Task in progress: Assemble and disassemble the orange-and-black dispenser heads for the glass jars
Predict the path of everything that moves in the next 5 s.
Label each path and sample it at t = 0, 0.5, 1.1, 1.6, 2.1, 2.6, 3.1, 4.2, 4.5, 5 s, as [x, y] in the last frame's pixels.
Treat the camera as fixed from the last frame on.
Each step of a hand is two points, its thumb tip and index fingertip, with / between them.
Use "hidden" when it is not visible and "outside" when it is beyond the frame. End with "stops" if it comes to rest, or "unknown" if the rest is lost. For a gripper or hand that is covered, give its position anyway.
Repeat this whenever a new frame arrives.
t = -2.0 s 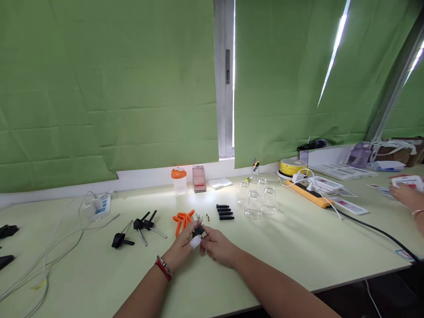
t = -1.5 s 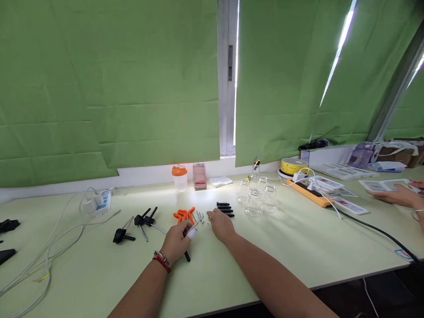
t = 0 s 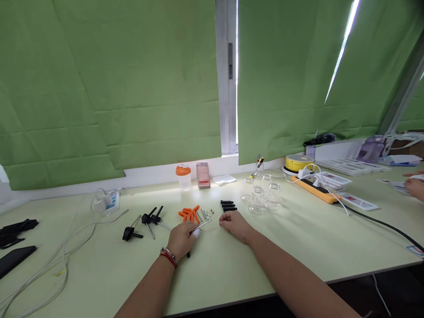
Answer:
left hand: [197, 229]/[201, 231] [201, 231]/[204, 233] [201, 232]/[203, 235] stops
right hand: [220, 223]/[219, 223] [217, 227]/[217, 225] [217, 226]/[216, 226] [217, 225]/[218, 231] [218, 224]/[220, 228] [217, 221]/[221, 229] [219, 216]/[219, 224] [219, 222]/[220, 224] [217, 219]/[220, 227] [217, 221]/[220, 227]

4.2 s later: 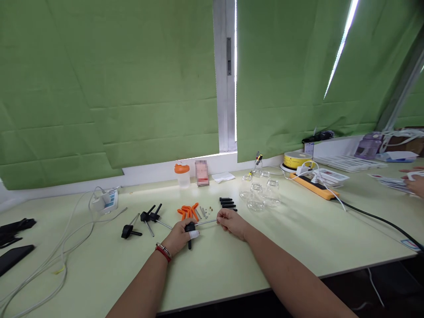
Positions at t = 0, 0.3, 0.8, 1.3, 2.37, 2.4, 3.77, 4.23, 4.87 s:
black dispenser head with metal tube: [190, 228] [190, 228] [190, 229] [190, 228] [190, 229] [190, 229] [115, 235] [117, 237] [117, 237]
black dispenser head with metal tube: [154, 217] [154, 217] [154, 217] [154, 217] [154, 217] [154, 217] [154, 217] [154, 217] [153, 227]
left hand: [199, 233]/[198, 228] [200, 232]/[199, 227] [200, 233]/[199, 227] [200, 233]/[199, 228] [199, 234]/[199, 228] [199, 234]/[199, 228] [126, 226]/[114, 227] [162, 225]/[169, 224] [160, 229]/[164, 221]
right hand: [217, 219]/[219, 221] [216, 216]/[219, 225] [216, 218]/[218, 225] [216, 219]/[219, 224] [217, 222]/[219, 225] [217, 222]/[219, 225] [215, 223]/[217, 226] [215, 224]/[217, 226] [216, 220]/[207, 210]

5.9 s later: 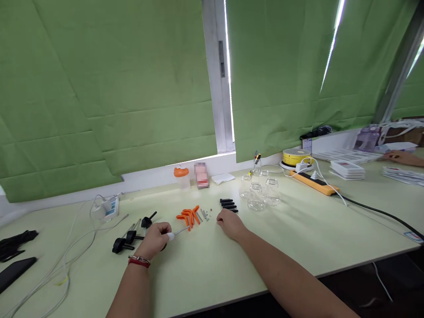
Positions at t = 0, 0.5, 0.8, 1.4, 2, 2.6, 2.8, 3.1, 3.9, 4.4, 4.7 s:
black dispenser head with metal tube: [163, 238] [183, 243] [187, 241] [192, 232] stops
left hand: [173, 235]/[168, 238] [195, 231]/[190, 234] [198, 227]/[194, 230] [201, 234]/[201, 227] stops

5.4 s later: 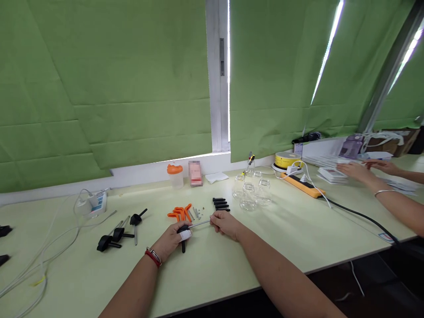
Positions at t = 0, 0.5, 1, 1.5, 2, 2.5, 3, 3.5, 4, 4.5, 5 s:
black dispenser head with metal tube: [183, 230] [183, 230] [183, 230] [183, 230] [183, 231] [183, 231] [183, 231] [182, 230] [135, 239] [93, 247] [93, 247]

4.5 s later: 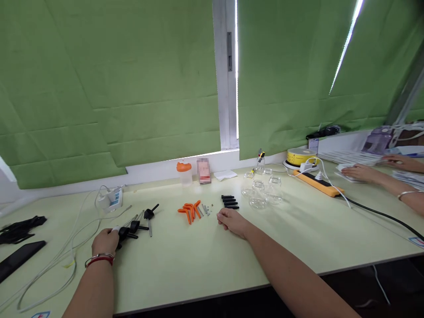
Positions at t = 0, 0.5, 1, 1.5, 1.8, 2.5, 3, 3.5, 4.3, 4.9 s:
black dispenser head with metal tube: [148, 214] [149, 215] [165, 226] [165, 236] [164, 239] [181, 241] [195, 226] stops
left hand: [119, 228]/[116, 230] [149, 216]/[151, 208] [172, 227]/[171, 224] [165, 238]/[174, 224] [162, 251]/[176, 232] [189, 243]/[193, 238] [199, 215]/[202, 221] [204, 226]/[198, 229] stops
right hand: [217, 215]/[220, 222] [217, 217]/[220, 221] [217, 219]/[219, 222] [218, 212]/[212, 208] [218, 210]/[213, 211] [217, 218]/[216, 221] [214, 213]/[215, 217] [219, 210]/[221, 213] stops

